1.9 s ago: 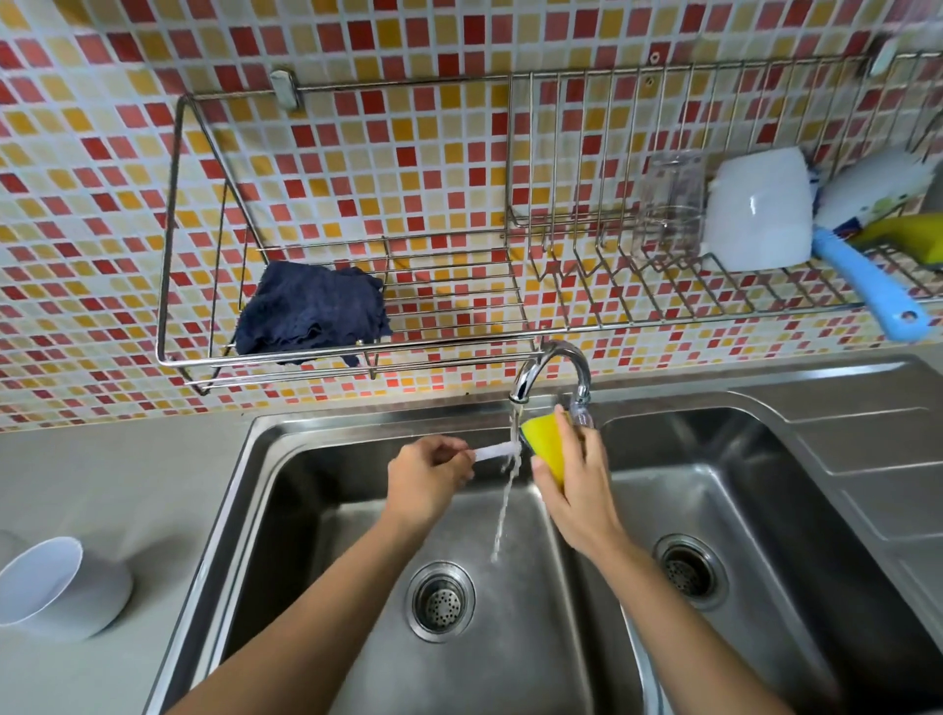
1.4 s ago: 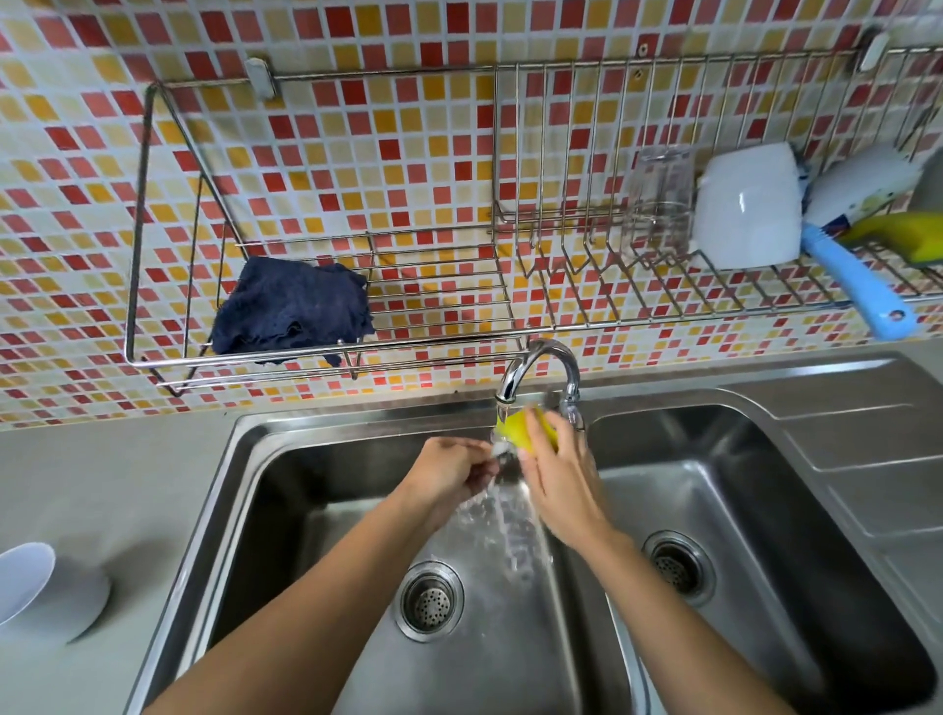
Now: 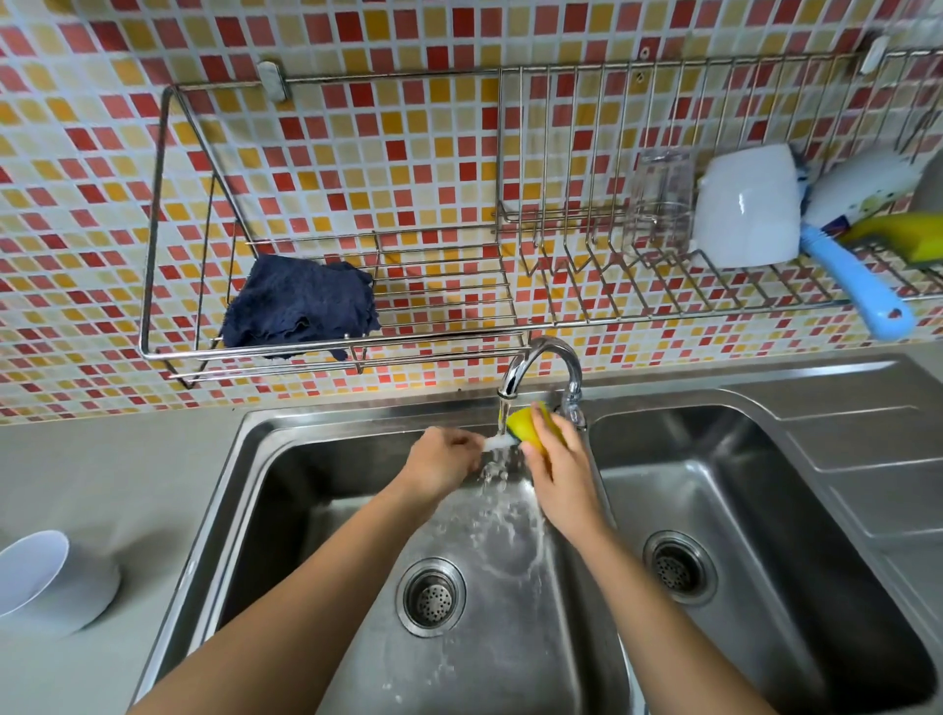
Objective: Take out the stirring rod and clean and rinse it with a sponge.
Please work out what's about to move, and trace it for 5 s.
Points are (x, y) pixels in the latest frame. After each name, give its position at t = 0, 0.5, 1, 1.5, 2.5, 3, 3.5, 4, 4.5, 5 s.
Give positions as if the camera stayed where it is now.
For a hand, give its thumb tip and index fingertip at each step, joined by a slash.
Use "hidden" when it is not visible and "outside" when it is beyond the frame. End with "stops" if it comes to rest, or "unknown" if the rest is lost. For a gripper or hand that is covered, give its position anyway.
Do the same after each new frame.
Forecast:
white stirring rod: (497, 442) (512, 456) (499, 422) (497, 431) (498, 436) (503, 432) (495, 416) (505, 416) (474, 473) (418, 472)
yellow sponge: (528, 426) (539, 442) (543, 422) (531, 421) (529, 417) (538, 431) (531, 436) (552, 436) (529, 468) (505, 470)
left hand: (479, 440)/(489, 456) (509, 416)/(503, 425) (504, 426)/(511, 426) (496, 430)/(500, 428) (486, 431)/(500, 440) (486, 438)/(492, 440) (510, 416)/(504, 421) (524, 417)/(496, 433) (466, 471)/(463, 463) (426, 480)/(423, 479)
right hand: (526, 442)/(534, 401) (539, 457)/(551, 415) (547, 438)/(557, 398) (528, 440)/(541, 395) (517, 439)/(532, 393) (529, 435)/(552, 401) (526, 454)/(533, 422) (557, 458)/(570, 406) (511, 469)/(518, 436) (512, 448)/(510, 471)

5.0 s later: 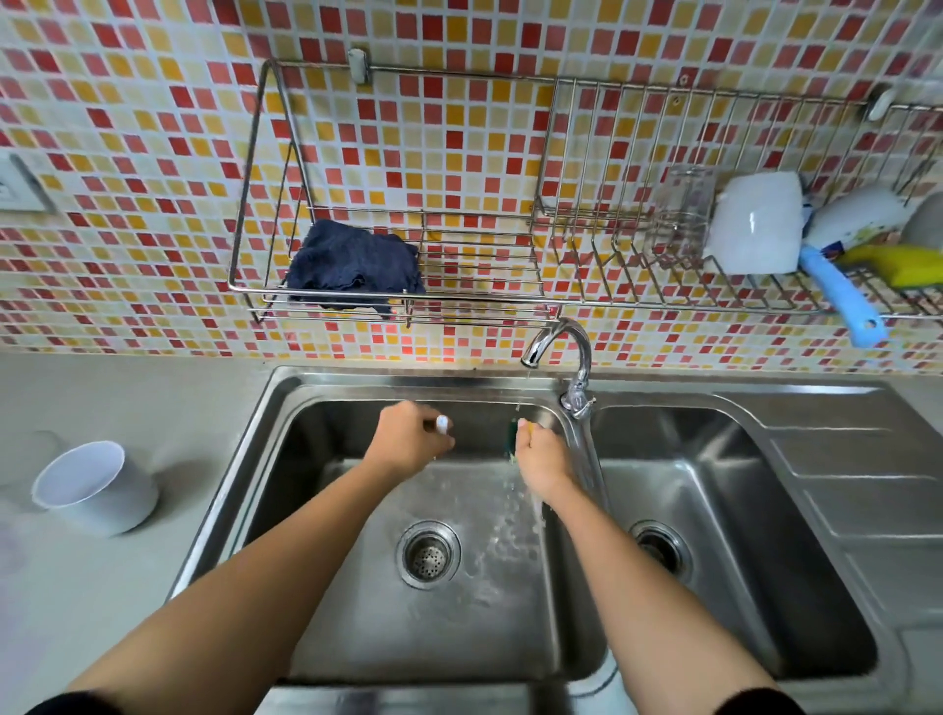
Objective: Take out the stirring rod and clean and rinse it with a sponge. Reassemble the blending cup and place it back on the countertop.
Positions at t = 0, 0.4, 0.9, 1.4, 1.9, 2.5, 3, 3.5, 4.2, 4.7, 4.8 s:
white stirring rod: (442, 425) (431, 413) (400, 395) (351, 399) (373, 475) (83, 432) (82, 478) (95, 485) (121, 466) (139, 453) (115, 462)
yellow sponge: (514, 438) (511, 425) (490, 230) (447, 268) (459, 267) stops
white blender top: (97, 489) (97, 489) (97, 489) (97, 489) (97, 489) (97, 489) (114, 487) (121, 489) (114, 475) (171, 466) (155, 464)
clear blending cup: (26, 469) (26, 469) (26, 469) (26, 469) (26, 469) (26, 469) (26, 469) (26, 469) (47, 466) (103, 486) (103, 486)
left hand: (449, 432)/(446, 432) (446, 418)/(426, 436) (415, 400)/(397, 422) (369, 402)/(351, 426) (373, 462)/(368, 447) (62, 398)/(74, 398) (77, 452)/(92, 451) (90, 469)/(113, 457) (35, 501)/(39, 416) (90, 517)/(97, 444) (91, 519)/(99, 443)
right hand: (524, 417)/(520, 439) (519, 405)/(510, 433) (478, 224)/(510, 178) (435, 253)/(469, 224) (442, 494)/(447, 466) (148, 529)/(206, 457) (45, 531)/(128, 462) (72, 525)/(141, 460) (66, 519)/(134, 473) (151, 508)/(198, 441) (141, 508)/(180, 430)

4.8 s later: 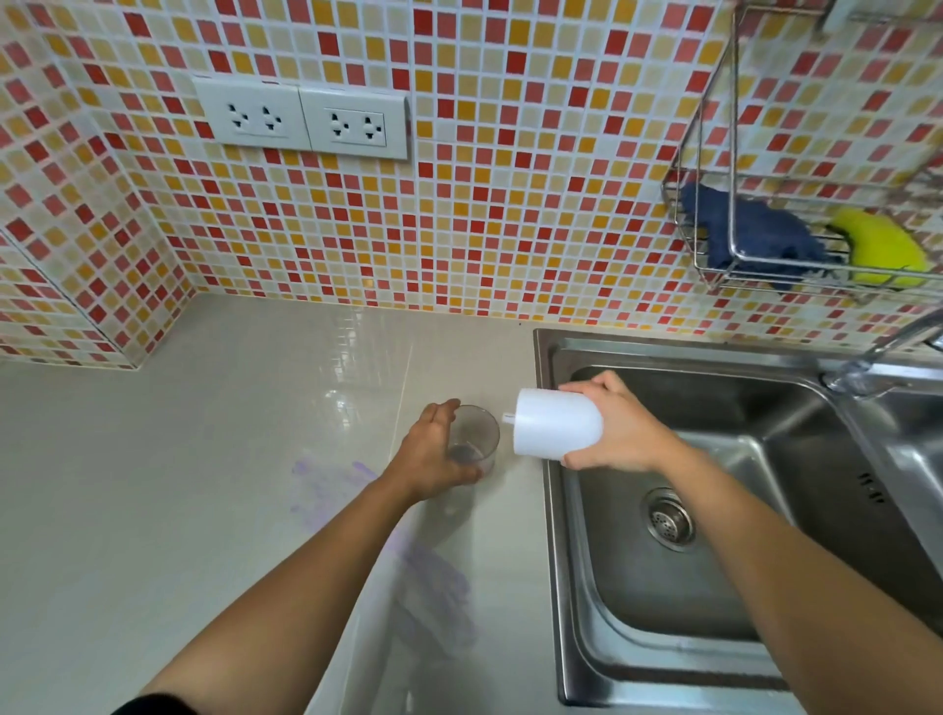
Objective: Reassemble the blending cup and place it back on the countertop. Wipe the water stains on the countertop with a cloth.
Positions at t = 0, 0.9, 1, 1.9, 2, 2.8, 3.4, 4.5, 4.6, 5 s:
white blender top: (557, 423) (476, 412) (473, 417) (469, 434) stops
clear blending cup: (470, 439) (471, 467) (471, 471) (467, 479) hidden hidden hidden (465, 477) stops
dark blue cloth: (753, 236) (753, 236) (753, 236) (753, 236) (753, 236) (753, 236) (773, 240) (175, 536) (208, 516) (188, 614)
left hand: (488, 470)/(459, 398) (485, 471)/(461, 418) (485, 474)/(462, 417) (411, 392)/(409, 331) (442, 359)/(444, 297) (747, 223)/(729, 201) (766, 189)/(733, 190) (204, 469)/(225, 476) (210, 550)/(226, 529) (258, 591)/(243, 542)
right hand: (564, 465)/(560, 391) (473, 438)/(484, 362) (461, 445)/(477, 371) (454, 469)/(485, 385) (471, 441)/(505, 353) (855, 258)/(865, 215) (857, 259)/(862, 214) (508, 533)/(522, 485) (508, 534)/(524, 490) (508, 541)/(524, 497)

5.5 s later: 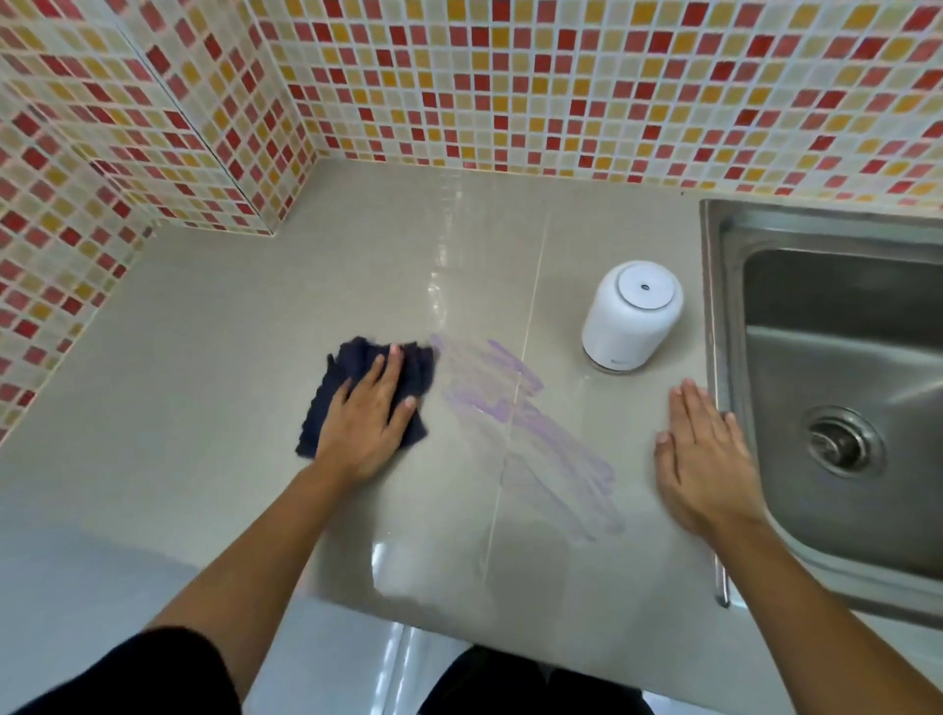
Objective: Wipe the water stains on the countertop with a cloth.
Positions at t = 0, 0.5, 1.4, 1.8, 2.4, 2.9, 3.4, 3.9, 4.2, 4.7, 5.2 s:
white blender top: (631, 315) (631, 315) (631, 315) (631, 315) (675, 260) (740, 228) (761, 211) (757, 216) (745, 224) (619, 260) (607, 261)
clear blending cup: (609, 367) (609, 367) (609, 367) (609, 367) hidden hidden hidden hidden (682, 280) (633, 299) (593, 314)
dark blue cloth: (365, 395) (442, 351) (380, 325) (399, 391) (465, 304) (508, 292) (499, 310) (500, 309) (590, 296) (421, 305) (351, 355)
left hand: (407, 410)/(393, 367) (468, 337)/(471, 311) (431, 313)/(431, 290) (442, 376)/(442, 348) (521, 305)/(523, 282) (555, 293)/(556, 272) (557, 311)/(560, 294) (544, 323)/(553, 306) (631, 319)/(641, 301) (462, 307)/(467, 286) (394, 353)/(406, 327)
right hand: (667, 433)/(682, 392) (668, 432)/(681, 391) (667, 431)/(679, 390) (641, 400)/(685, 343) (634, 310)/(684, 249) (687, 288)/(737, 225) (707, 274)/(760, 206) (707, 277)/(757, 210) (694, 284)/(742, 220) (593, 312)/(624, 258) (601, 314)/(660, 257)

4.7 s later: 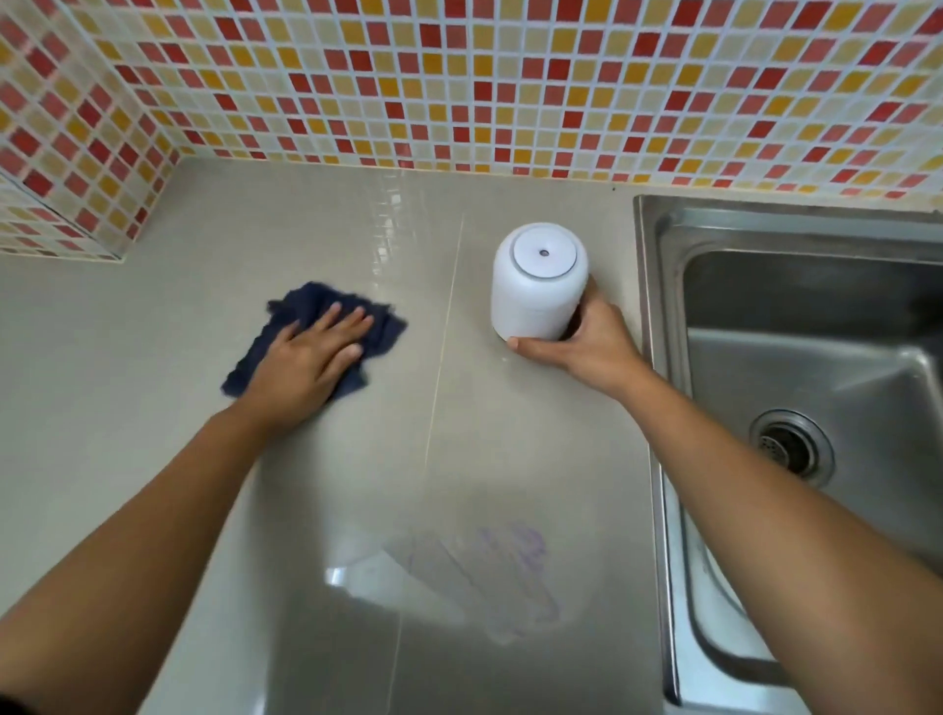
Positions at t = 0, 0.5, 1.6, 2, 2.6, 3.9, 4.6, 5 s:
clear blending cup: (559, 324) (515, 341) stops
dark blue cloth: (314, 341) (221, 415) (241, 638) (492, 643) outside outside outside (116, 690)
left hand: (356, 346)/(368, 314) (273, 410)/(291, 373) (291, 606)/(289, 560) (552, 673)/(550, 609) outside/(505, 694) outside/(232, 692) (17, 522)/(23, 479) outside/(200, 675)
right hand: (513, 345)/(546, 277) (521, 351)/(589, 273) (615, 637)/(668, 540) (631, 679)/(667, 551) outside/(679, 621) outside/(396, 658) outside/(249, 629) outside/(414, 623)

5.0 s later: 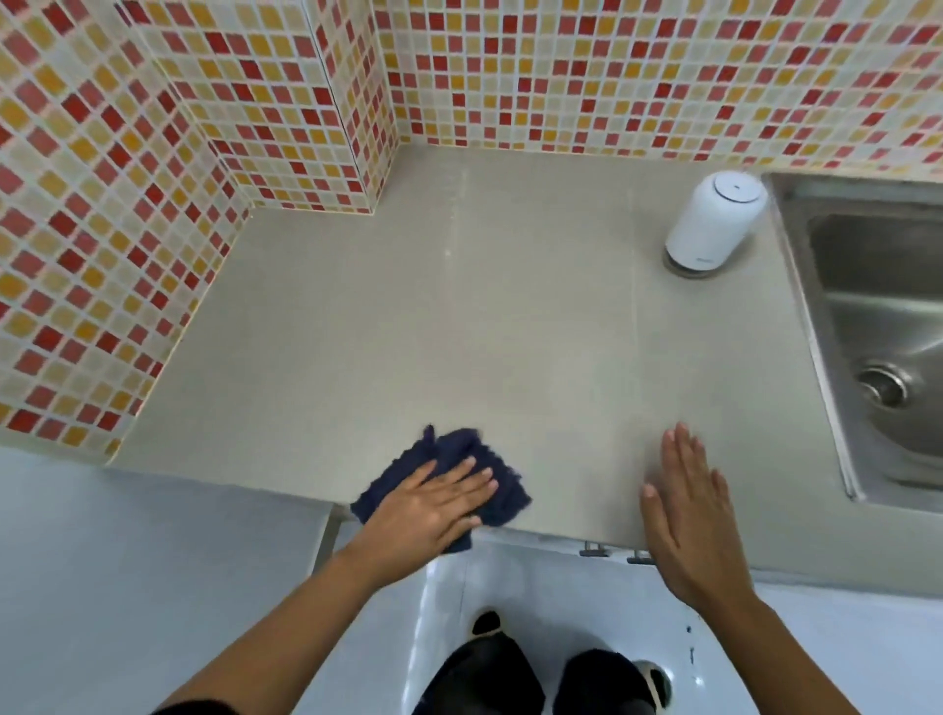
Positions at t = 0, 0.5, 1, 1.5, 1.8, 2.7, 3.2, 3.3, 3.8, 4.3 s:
dark blue cloth: (443, 484) (644, 426) (728, 456) (787, 546) (814, 545) (889, 574) outside outside outside outside
left hand: (480, 510)/(489, 486) (702, 470)/(694, 444) (788, 476)/(764, 449) (867, 586)/(832, 552) (778, 536)/(770, 498) (899, 537)/(888, 516) outside outside outside outside
right hand: (647, 485)/(668, 431) (829, 501)/(841, 456) (906, 506)/(892, 452) (896, 501)/(858, 464) (841, 526)/(817, 490) outside outside outside outside outside

